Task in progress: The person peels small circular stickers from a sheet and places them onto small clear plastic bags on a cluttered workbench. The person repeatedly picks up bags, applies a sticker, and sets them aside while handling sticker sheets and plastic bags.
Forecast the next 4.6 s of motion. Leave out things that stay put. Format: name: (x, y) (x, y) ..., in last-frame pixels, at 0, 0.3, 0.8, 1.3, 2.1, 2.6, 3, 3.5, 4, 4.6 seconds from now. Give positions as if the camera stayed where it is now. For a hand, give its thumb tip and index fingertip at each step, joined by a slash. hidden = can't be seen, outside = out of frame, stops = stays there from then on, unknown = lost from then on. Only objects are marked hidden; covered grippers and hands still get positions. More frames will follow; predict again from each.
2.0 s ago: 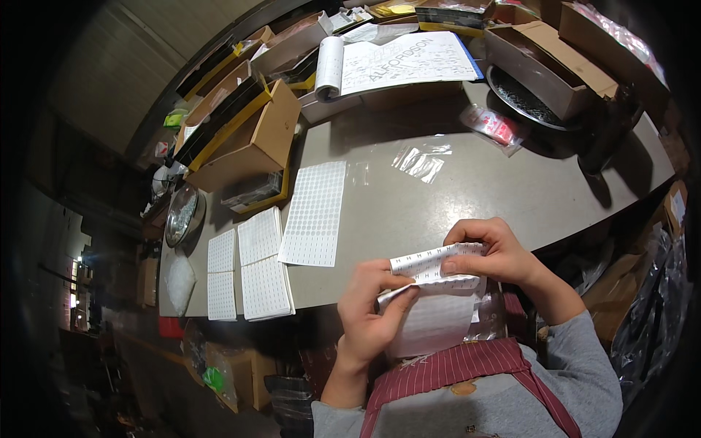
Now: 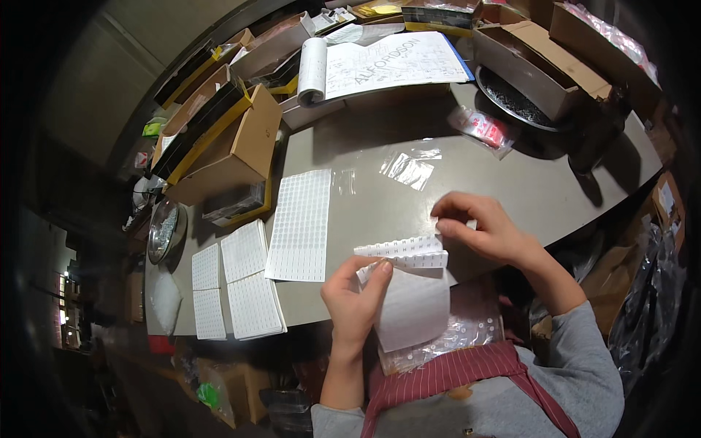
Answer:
partly peeled sticker sheet: (410, 289) (403, 289) (395, 295) stops
small bunch of clear zip bags: (411, 166) (411, 166) (411, 166) (406, 166) (407, 192) (393, 199) stops
left hand: (387, 266)/(383, 261) (381, 255)/(374, 255) (365, 252)/(360, 252) (364, 252)/(358, 253) (364, 253)/(359, 254) (363, 258)/(362, 258) stops
right hand: (444, 232)/(440, 221) (438, 260)/(425, 240) (426, 262)/(414, 251) (428, 182)/(427, 175) (443, 201)/(442, 187) (458, 174)/(453, 164) (429, 231)/(414, 216) (427, 245)/(418, 238) (441, 209)/(435, 200) (447, 179)/(443, 171)

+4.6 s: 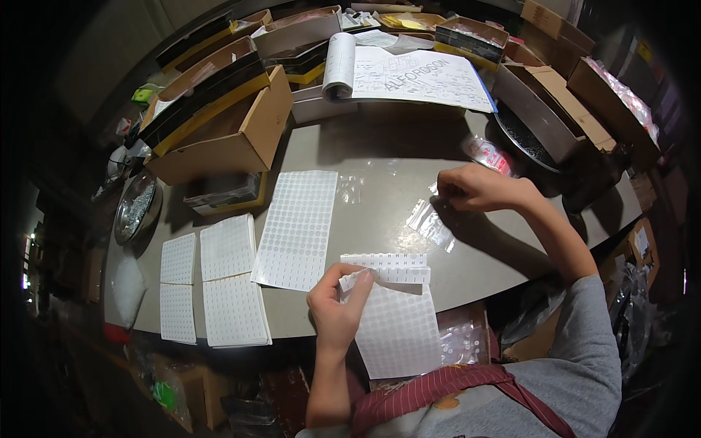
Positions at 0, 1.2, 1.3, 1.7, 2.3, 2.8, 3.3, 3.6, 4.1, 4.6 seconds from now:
partly peeled sticker sheet: (394, 314) (392, 312) (396, 312) (392, 306) (381, 311) (391, 310) stops
left hand: (367, 275)/(365, 275) (360, 277)/(359, 276) (362, 277)/(360, 275) (352, 275)/(350, 273) (325, 278)/(326, 275) (357, 274)/(353, 271) (358, 270)/(356, 269) stops
right hand: (455, 202)/(452, 193) (454, 217)/(450, 207) (460, 201)/(459, 192) (455, 189)/(455, 168) (463, 350)/(438, 352) (452, 293)/(441, 278) (406, 268)/(396, 255) (414, 281)/(417, 274) (400, 150)/(402, 151) (377, 147)/(376, 138)

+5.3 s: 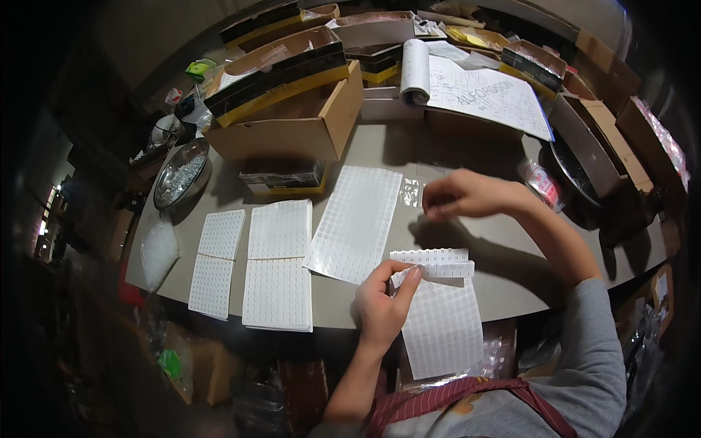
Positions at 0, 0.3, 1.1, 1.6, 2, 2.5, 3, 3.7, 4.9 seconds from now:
few clear zip bags: (442, 169) (442, 169) (442, 169) (442, 169) (452, 184) (469, 226) (504, 226) stops
right hand: (432, 216)/(433, 210) (447, 256)/(447, 244) (452, 158)/(455, 160) (454, 163)/(448, 151) (466, 189)/(439, 170) (503, 241)/(469, 232) (459, 270)/(460, 258) (471, 268)/(463, 251) (474, 264)/(470, 247)

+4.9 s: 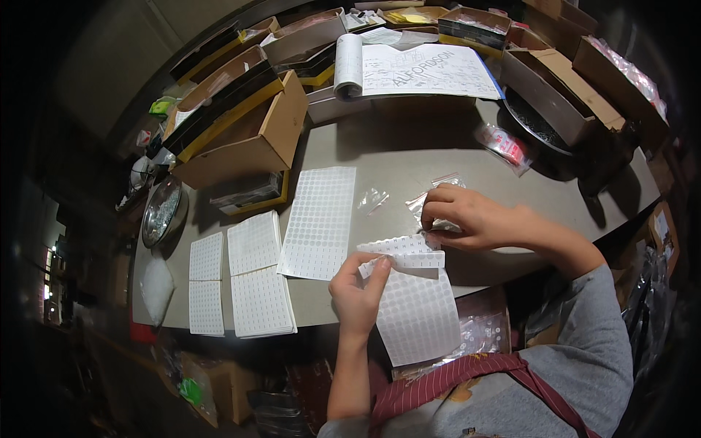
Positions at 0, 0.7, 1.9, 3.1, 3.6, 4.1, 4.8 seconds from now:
small clear zip bag: (372, 200) (372, 200) (372, 200) (387, 209) (420, 211) stops
left hand: (386, 260)/(384, 259) (386, 260)/(384, 258) (388, 262)/(387, 261) (394, 272)/(393, 268) (400, 272)/(399, 269) (399, 269)/(396, 266) (397, 266)/(395, 261)
right hand: (441, 240)/(433, 224) (454, 192)/(454, 187) (425, 235)/(419, 224) (424, 220)/(411, 205) (432, 246)/(418, 234) (430, 263)/(412, 245) (423, 222)/(420, 205)

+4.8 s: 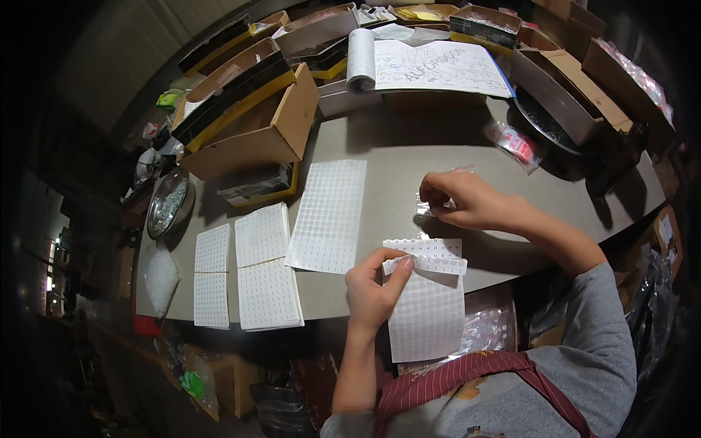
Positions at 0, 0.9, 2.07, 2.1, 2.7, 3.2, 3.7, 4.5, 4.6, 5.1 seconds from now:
partly peeled sticker sheet: (426, 301) (426, 302) (420, 296) (419, 294) (378, 296) (348, 277) (325, 280) (348, 272) (352, 266) (393, 262)
few clear zip bags: (460, 173) (460, 173) (460, 173) (460, 173) (471, 191) (496, 191) hidden hidden hidden hidden
left hand: (407, 260)/(405, 256) (402, 256)/(399, 256) (391, 260)/(388, 256) (387, 260)/(386, 256) (337, 258)/(341, 249) (319, 262)/(325, 241) (308, 249)/(310, 233) (319, 249)/(323, 226) (326, 250)/(332, 233) (343, 241)/(346, 234)
right hand: (434, 217)/(432, 200) (443, 261)/(432, 245) (455, 175)/(460, 162) (457, 166)/(460, 156) (451, 217)/(434, 173) (463, 166)/(447, 160) (494, 283)/(461, 300) (484, 303)/(459, 300) (480, 307)/(456, 302) (501, 336)/(481, 325)

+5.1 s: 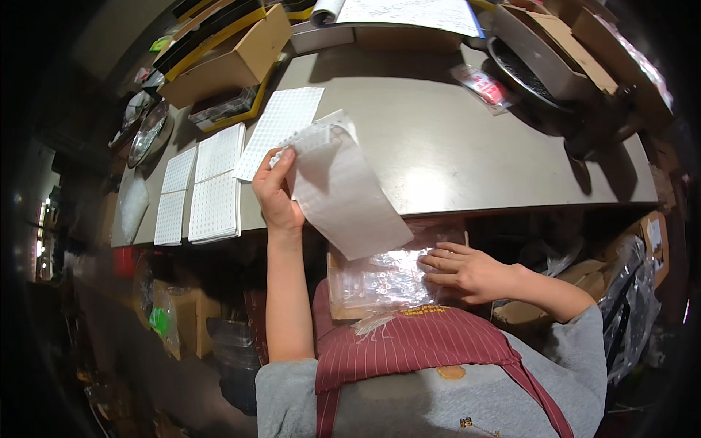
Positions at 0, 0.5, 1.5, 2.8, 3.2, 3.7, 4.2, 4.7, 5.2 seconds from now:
partly peeled sticker sheet: (342, 188) (280, 191) (370, 211) (319, 184) (264, 169) (266, 161) stops
pack of red-striped zip bags: (483, 89) (483, 89) (483, 89) (483, 89) (444, 83) (412, 111) (411, 84) (359, 83) (377, 78)
left hand: (283, 153)/(288, 147) (278, 150)/(288, 141) (330, 171)/(327, 164) (278, 146)/(280, 137) (230, 118)/(224, 98) (398, 110)/(386, 99) (397, 61)/(393, 72) (346, 64)/(362, 72) (363, 62)/(384, 60)
right hand: (453, 286)/(429, 269) (422, 277)/(404, 263) (367, 160)/(368, 148) (410, 103)/(406, 83) (443, 101)/(449, 78) (413, 119)/(411, 86) (417, 73)/(420, 76) (350, 65)/(368, 68) (353, 38)/(378, 51)

